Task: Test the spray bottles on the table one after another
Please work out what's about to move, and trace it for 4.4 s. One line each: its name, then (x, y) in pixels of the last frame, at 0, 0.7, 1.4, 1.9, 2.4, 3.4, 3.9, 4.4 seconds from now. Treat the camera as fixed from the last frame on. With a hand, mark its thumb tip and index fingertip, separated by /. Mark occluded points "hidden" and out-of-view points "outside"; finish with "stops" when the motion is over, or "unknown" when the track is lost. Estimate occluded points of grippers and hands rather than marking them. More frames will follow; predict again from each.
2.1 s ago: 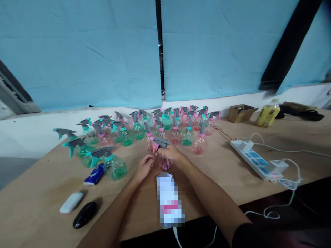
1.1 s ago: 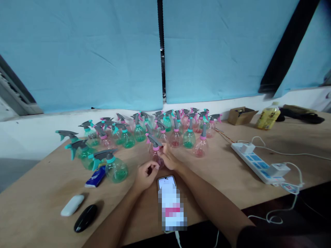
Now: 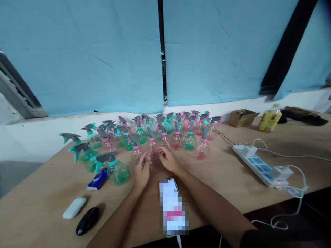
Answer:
pink spray bottle: (153, 145) (153, 145) (163, 154) (164, 155) (167, 157) (166, 160) stops
left hand: (149, 158)/(147, 151) (154, 158)/(150, 152) (158, 161)/(159, 156) (160, 163)/(157, 154) (162, 165)/(160, 155) (157, 162)/(159, 163) stops
right hand: (161, 156)/(157, 149) (159, 153)/(159, 145) (162, 150)/(163, 143) (163, 149)/(162, 141) (163, 149)/(162, 142) (162, 153)/(156, 151) stops

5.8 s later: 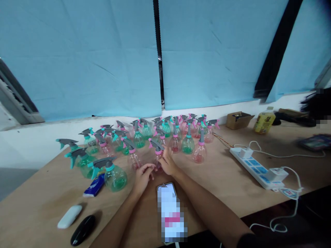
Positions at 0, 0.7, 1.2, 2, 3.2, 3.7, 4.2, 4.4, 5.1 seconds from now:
pink spray bottle: (160, 158) (152, 153) (147, 150) stops
pink spray bottle: (162, 141) (162, 141) (162, 141) (164, 146) (166, 160) stops
left hand: (153, 166)/(155, 168) (153, 166)/(153, 162) (153, 166)/(153, 159) (154, 167)/(153, 159) (155, 167)/(156, 163) (156, 168)/(157, 170) stops
right hand: (160, 158)/(158, 147) (156, 160)/(156, 147) (162, 153)/(158, 145) (162, 147)/(160, 144) (160, 153)/(156, 152) (161, 153)/(157, 154) stops

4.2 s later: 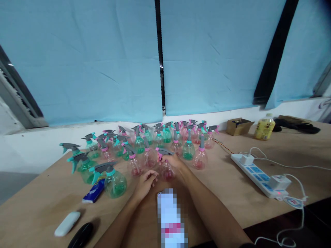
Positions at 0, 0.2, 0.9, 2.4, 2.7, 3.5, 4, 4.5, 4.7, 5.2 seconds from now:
pink spray bottle: (167, 166) (167, 166) (167, 166) (166, 153) (164, 152) (160, 149) stops
pink spray bottle: (176, 147) (176, 147) (176, 147) (176, 147) (176, 147) (176, 147) (176, 147) (176, 147) (175, 147) (176, 154)
left hand: (156, 173)/(158, 176) (157, 173)/(158, 176) (157, 174)/(158, 177) (156, 172)/(155, 167) (156, 173)/(155, 168) (156, 173)/(156, 169) stops
right hand: (162, 159)/(158, 158) (162, 159)/(159, 160) (162, 159)/(159, 160) (167, 159)/(169, 148) (166, 160)/(166, 156) (165, 162)/(161, 158) (173, 156)/(172, 144) (173, 154)/(172, 143) (173, 154)/(172, 142) (172, 148)/(177, 148)

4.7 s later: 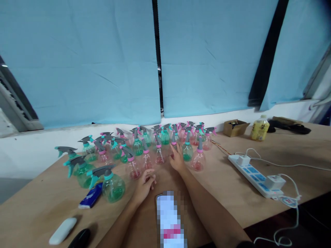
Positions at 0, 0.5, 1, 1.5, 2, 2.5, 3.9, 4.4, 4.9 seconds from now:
pink spray bottle: (174, 149) (175, 156) (168, 169) (169, 170) (169, 171) (169, 170) (170, 159) (172, 155) (172, 151)
left hand: (155, 175)/(154, 171) (155, 175)/(154, 173) (155, 176)/(156, 177) (156, 176)/(157, 179) stops
right hand: (172, 156)/(170, 145) (171, 150)/(176, 150) (164, 161)/(161, 161) (163, 163)/(161, 165) (163, 163)/(161, 165) (163, 163)/(161, 163) (168, 157)/(168, 150) (171, 155)/(175, 147) (172, 156)/(175, 146)

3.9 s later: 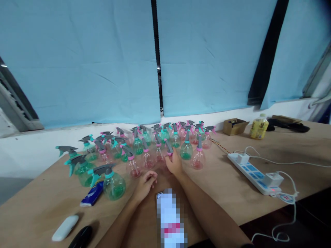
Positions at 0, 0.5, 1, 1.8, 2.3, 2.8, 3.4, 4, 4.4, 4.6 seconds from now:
pink spray bottle: (170, 158) (171, 154) (172, 150) (171, 147) stops
green spray bottle: (187, 148) (187, 148) (187, 148) (187, 148) (187, 148) (185, 149) (167, 158) (166, 165) (168, 168) (168, 168)
right hand: (168, 156)/(168, 149) (171, 154)/(175, 146) (172, 155)/(175, 145) (172, 156)/(175, 146) (178, 150)/(181, 142) (179, 150)/(181, 142) (165, 153)/(170, 147) (163, 158)/(165, 148) (162, 158)/(160, 155) (161, 160)/(156, 158)

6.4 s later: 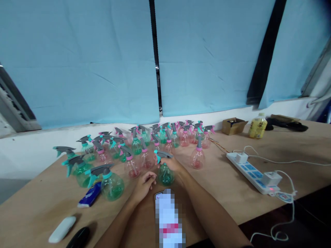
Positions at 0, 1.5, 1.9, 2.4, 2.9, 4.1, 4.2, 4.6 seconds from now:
green spray bottle: (165, 170) (181, 150) (181, 145) stops
pink spray bottle: (198, 156) (198, 156) (198, 156) (198, 156) (198, 156) (164, 170) stops
right hand: (160, 161)/(155, 161) (177, 150)/(184, 142) (180, 155)/(186, 141) (178, 152)/(186, 141) (189, 145)/(199, 133) (160, 163)/(157, 163) stops

